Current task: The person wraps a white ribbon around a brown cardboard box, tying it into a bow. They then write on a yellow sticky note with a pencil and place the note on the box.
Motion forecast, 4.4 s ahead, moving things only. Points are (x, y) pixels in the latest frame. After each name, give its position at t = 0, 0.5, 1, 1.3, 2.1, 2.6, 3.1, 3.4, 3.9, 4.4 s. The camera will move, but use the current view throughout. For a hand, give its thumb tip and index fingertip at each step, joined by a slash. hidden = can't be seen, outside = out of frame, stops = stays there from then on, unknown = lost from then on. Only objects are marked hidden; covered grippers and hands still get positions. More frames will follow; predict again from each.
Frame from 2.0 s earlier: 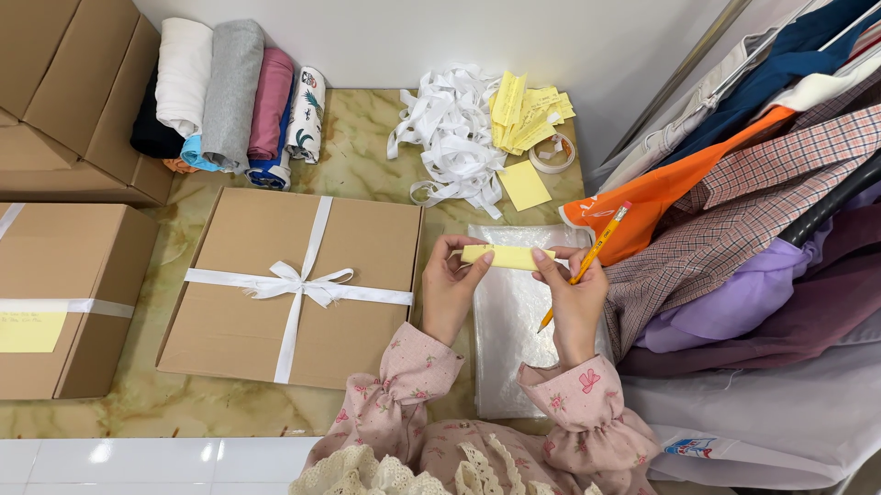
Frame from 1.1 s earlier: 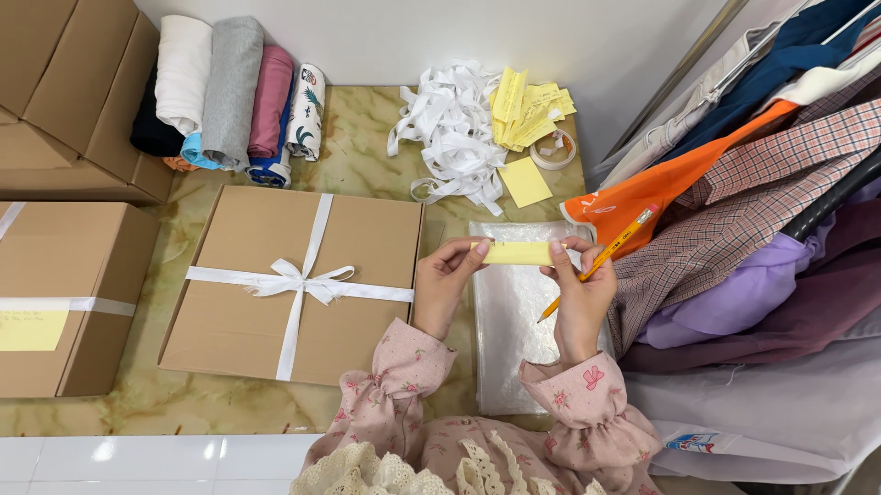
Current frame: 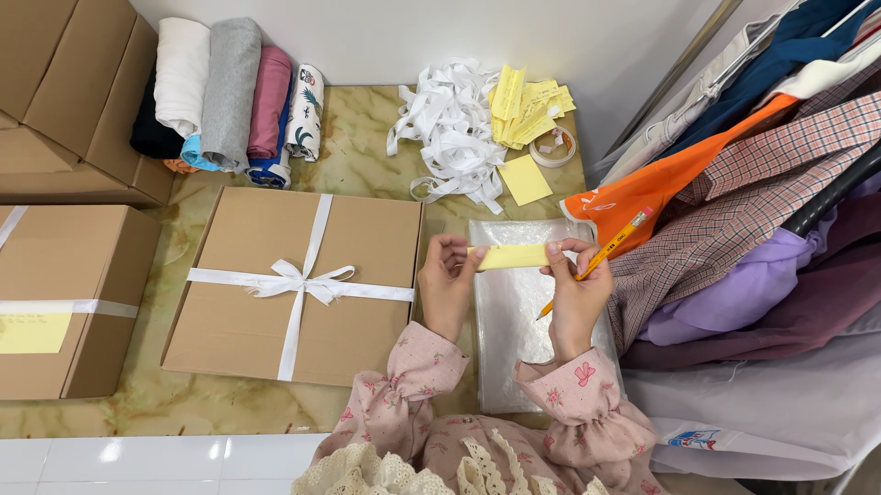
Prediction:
folded yellow sticky note: (512, 256) (506, 276) (508, 284) (505, 285) (513, 262) (450, 260) (400, 282) (341, 283) (331, 290) (332, 302)
yellow pencil with red eraser: (593, 264) (561, 268) (564, 274) (562, 271) (582, 279) (520, 290) (419, 314) (433, 326) (353, 314) (370, 328)
left hand: (479, 249)/(462, 244) (514, 272)/(509, 267) (514, 283)/(508, 280) (525, 278)/(522, 285) (504, 285)/(506, 285) (425, 274)/(427, 262) (371, 292)/(364, 270) (311, 293)/(305, 279) (291, 307)/(283, 293) (290, 300)/(289, 291)
right hand: (555, 241)/(578, 271) (512, 257)/(551, 268) (521, 253)/(556, 279) (520, 247)/(553, 282) (544, 261)/(574, 287) (480, 270)/(513, 299) (385, 288)/(416, 310) (411, 292)/(434, 316) (317, 294)/(352, 305) (334, 300)/(368, 322)

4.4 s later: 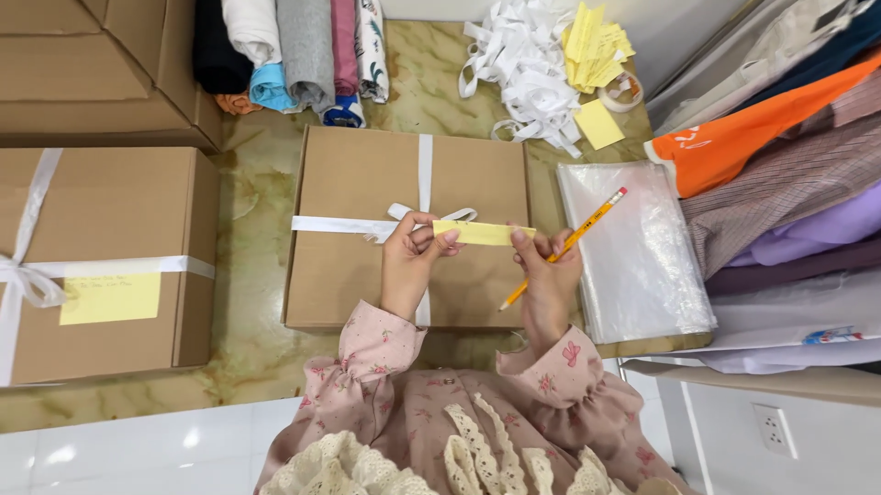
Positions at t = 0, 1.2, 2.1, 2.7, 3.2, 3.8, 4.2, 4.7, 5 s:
folded yellow sticky note: (483, 234) (478, 290) stops
yellow pencil with red eraser: (563, 249) (506, 253) (524, 286) (516, 282) stops
left hand: (452, 231)/(442, 223) (448, 281)/(447, 281) (442, 309)/(449, 301) stops
right hand: (517, 224)/(553, 245) (496, 238)/(493, 248) (468, 264)/(477, 281) (459, 268)/(468, 282) stops

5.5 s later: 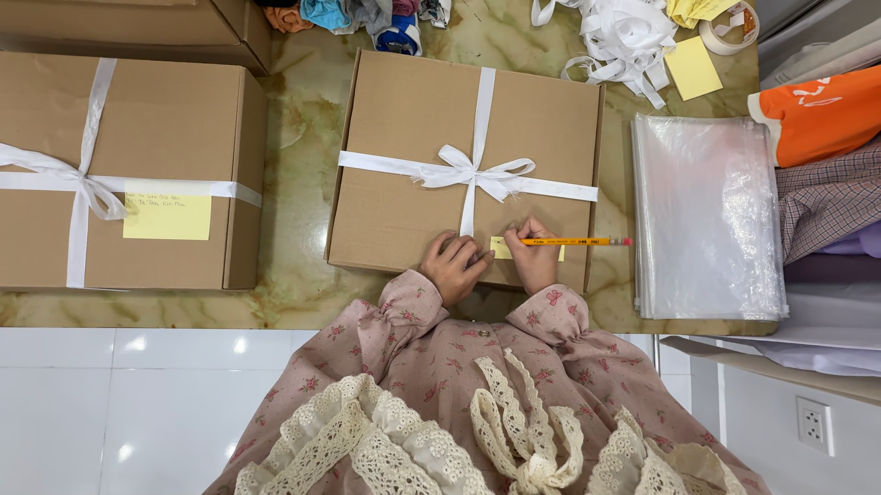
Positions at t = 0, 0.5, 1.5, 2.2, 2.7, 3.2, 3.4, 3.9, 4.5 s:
yellow pencil with red eraser: (567, 242) (574, 243) (579, 247) (575, 247) (575, 250) (578, 250) (581, 249) stops
right hand: (510, 229)/(518, 242) (517, 231)/(524, 240) (524, 229)/(531, 242) (518, 227)/(527, 244) (522, 231)/(529, 244) (522, 234)/(529, 244) (527, 235)/(535, 245) stops

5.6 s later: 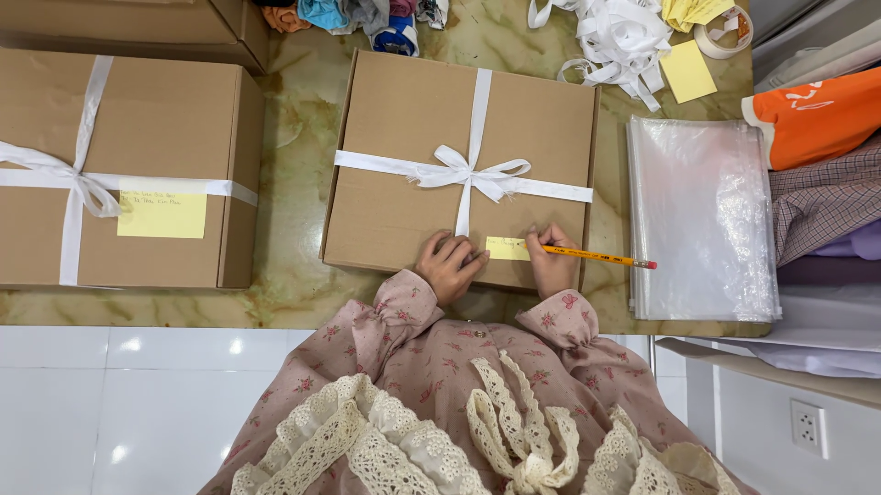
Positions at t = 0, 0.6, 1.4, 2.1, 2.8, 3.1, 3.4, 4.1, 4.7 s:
right hand: (533, 228)/(537, 247) (531, 229)/(537, 247) (534, 236)/(540, 249) (538, 236)/(545, 250) (538, 235)/(546, 249) (541, 234)/(547, 250) (542, 233)/(547, 250) (546, 237)/(553, 252) (550, 237)/(555, 251)

